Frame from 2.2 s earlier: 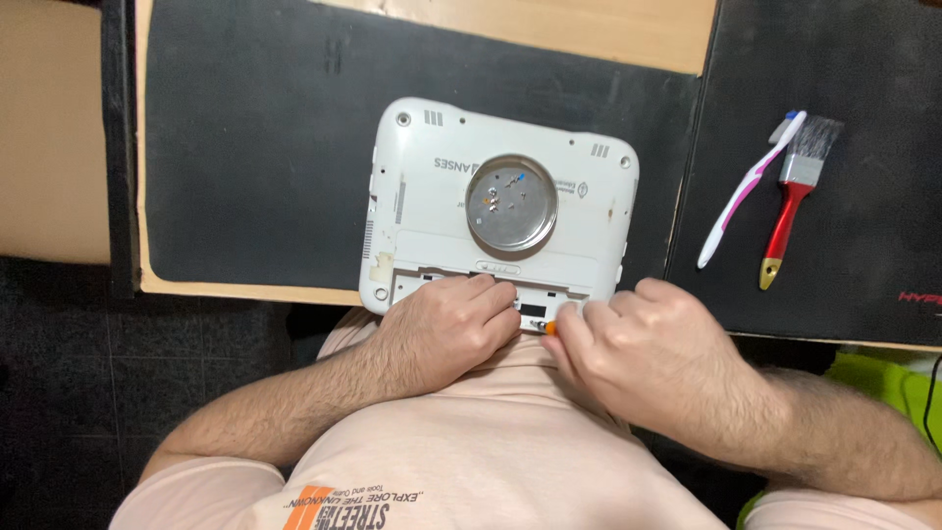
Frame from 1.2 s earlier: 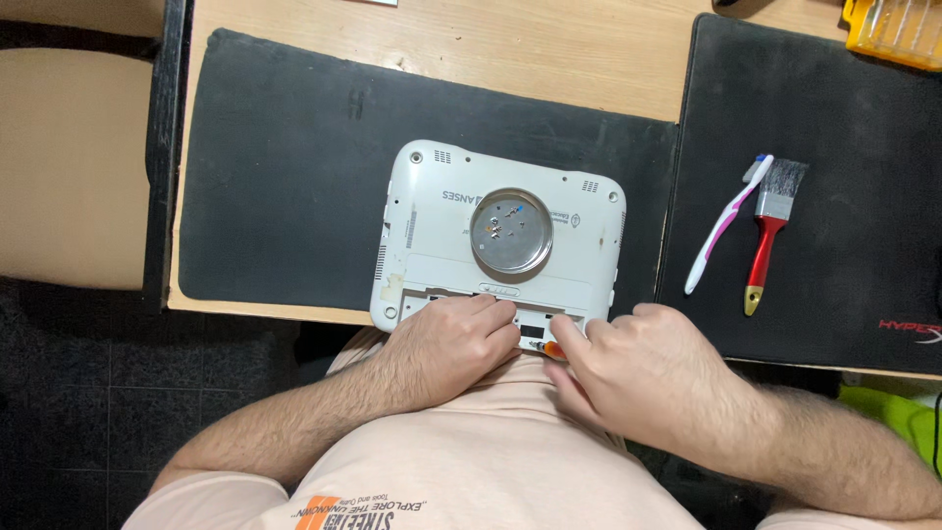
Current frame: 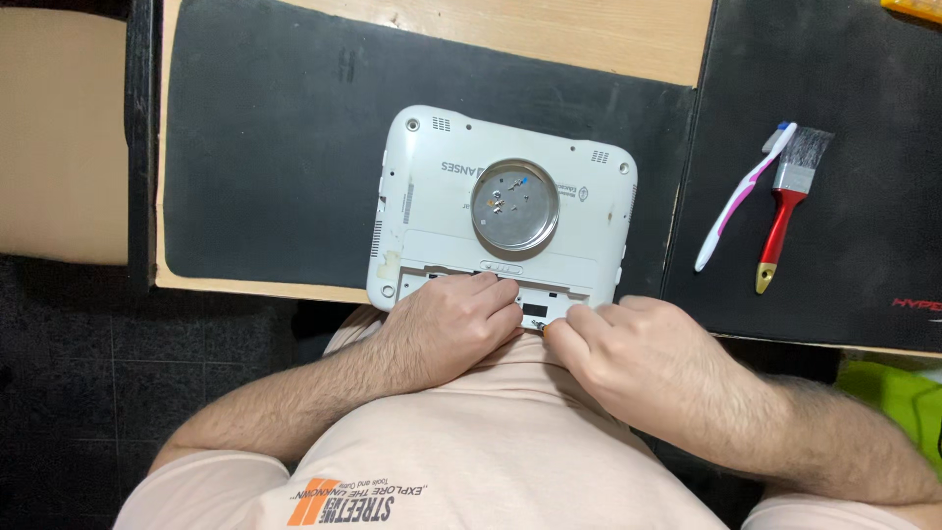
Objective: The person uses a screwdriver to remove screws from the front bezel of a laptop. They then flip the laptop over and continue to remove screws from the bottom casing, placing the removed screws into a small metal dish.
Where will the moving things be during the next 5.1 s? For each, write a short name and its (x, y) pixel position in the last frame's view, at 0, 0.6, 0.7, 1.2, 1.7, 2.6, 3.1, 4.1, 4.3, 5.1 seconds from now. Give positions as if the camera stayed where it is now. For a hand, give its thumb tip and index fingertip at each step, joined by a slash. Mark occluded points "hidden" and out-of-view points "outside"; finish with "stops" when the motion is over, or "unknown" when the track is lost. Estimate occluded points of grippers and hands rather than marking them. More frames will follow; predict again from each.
orange and red screwdriver: (543, 328) (563, 326) (568, 326) (586, 324) (602, 146) (586, 150) (572, 163) (575, 162) (584, 158) (586, 178)
left hand: (515, 313)/(491, 327) (512, 311)/(492, 327) (511, 310)/(491, 327) (523, 313)/(493, 332) (484, 180)/(448, 183) (485, 157)/(493, 158) (488, 163)/(495, 158) (490, 163)/(495, 156) (500, 192)/(494, 178) (507, 192)/(493, 183)
right hand: (578, 342)/(588, 356) (558, 340)/(573, 354) (568, 331)/(574, 353) (581, 337)/(575, 318) (591, 135)/(593, 134) (549, 155)/(577, 137) (532, 170)/(561, 149) (535, 169)/(566, 149) (552, 162)/(584, 140) (544, 179)/(585, 166)

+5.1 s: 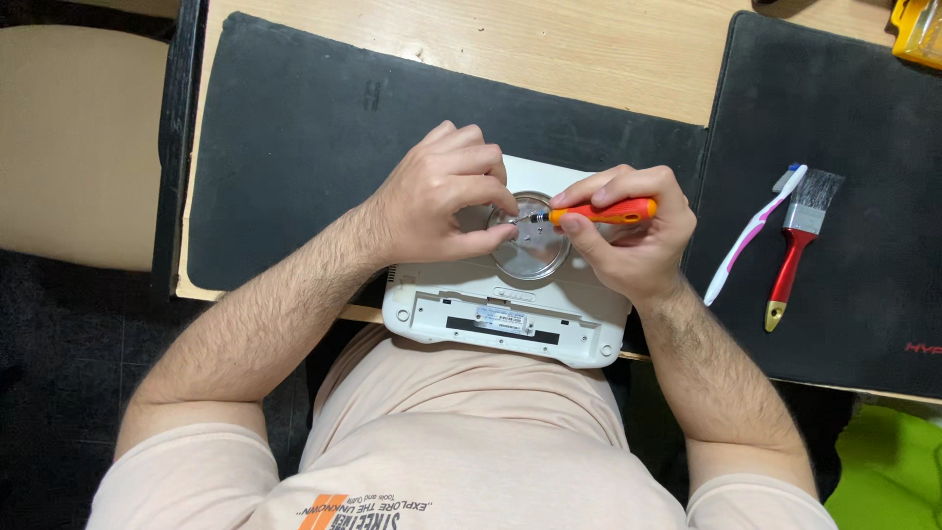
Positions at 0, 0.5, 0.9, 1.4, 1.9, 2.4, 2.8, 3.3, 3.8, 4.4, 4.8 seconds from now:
orange and red screwdriver: (599, 213) (541, 309) (496, 322) (500, 329) (495, 331) (483, 334) (458, 342) (467, 343) (466, 342) hidden hidden
left hand: (521, 223)/(508, 213) (422, 269)/(402, 273) (444, 347)/(428, 328) (456, 341)/(437, 333) (457, 342)/(439, 333) (457, 341)/(446, 332) (457, 337)/(441, 333) (457, 341)/(441, 332) (457, 341)/(436, 330) (463, 363)/(454, 334) (472, 359)/(460, 334)
right hand: (558, 213)/(598, 202) (514, 317)/(540, 296) (471, 324)/(488, 308) (476, 328)/(493, 319) (470, 331)/(485, 318) (467, 333)/(477, 327) (440, 371)/(507, 370) (511, 354)/(518, 358) (475, 382)/(508, 349) (460, 365)/(489, 352) (475, 352)/(480, 354)

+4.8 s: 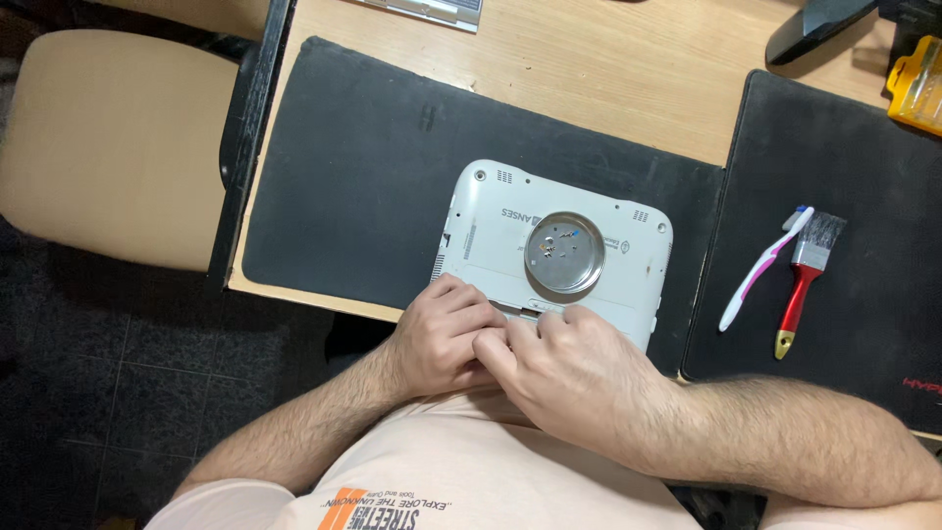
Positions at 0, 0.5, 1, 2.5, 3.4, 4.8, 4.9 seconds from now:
left hand: (514, 360)/(500, 338) (506, 376)/(490, 337) (501, 349)/(481, 341) (498, 349)/(481, 342) (494, 326)/(480, 337) (512, 356)/(510, 351) (522, 356)/(501, 352)
right hand: (513, 356)/(518, 358) (487, 361)/(526, 363) (503, 350)/(513, 365) (506, 356)/(506, 365) (497, 347)/(507, 367) (497, 377)/(527, 392) (508, 388)/(509, 371)

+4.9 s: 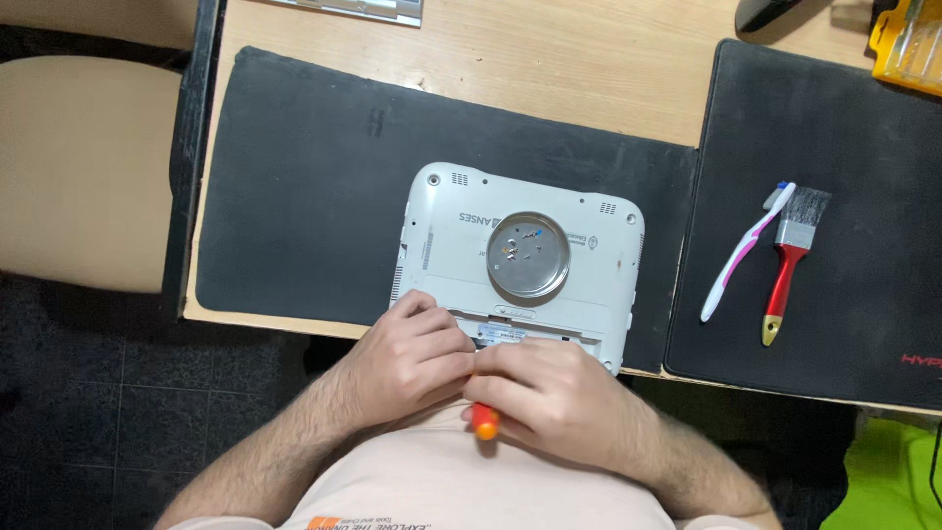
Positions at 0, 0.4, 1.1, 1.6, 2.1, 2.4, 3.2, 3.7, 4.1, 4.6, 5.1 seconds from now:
orange and red screwdriver: (484, 415) (606, 313) (634, 281) (617, 275) (609, 280) (587, 281) (575, 283) (591, 282) (588, 288) stops
left hand: (482, 372)/(464, 367) (508, 325)/(498, 309) (516, 315)/(506, 201) (520, 320)/(507, 272) (519, 316)/(510, 263) (519, 316)/(509, 270) (519, 316)/(506, 264) (529, 318)/(507, 260) (508, 286)/(507, 269) (505, 279)/(503, 277) (505, 281)/(506, 279)
right hand: (467, 407)/(469, 389) (581, 322)/(587, 310) (626, 277)/(626, 271) (598, 266)/(611, 263) (585, 271)/(602, 269) (556, 277)/(581, 268) (544, 279)/(567, 272) (565, 281)/(594, 269) (561, 290)/(591, 277) stops

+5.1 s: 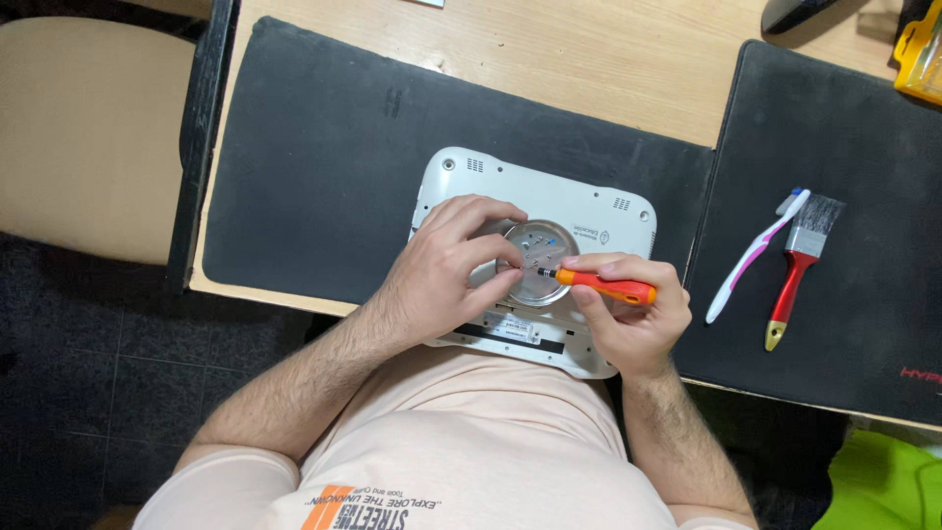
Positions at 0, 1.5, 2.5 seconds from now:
orange and red screwdriver: (602, 284) (570, 346) (555, 353)
left hand: (517, 269)/(518, 266) (499, 344)/(482, 348) (500, 340)/(482, 349)
right hand: (575, 284)/(605, 274) (540, 347)/(566, 339) (525, 350)/(539, 342)

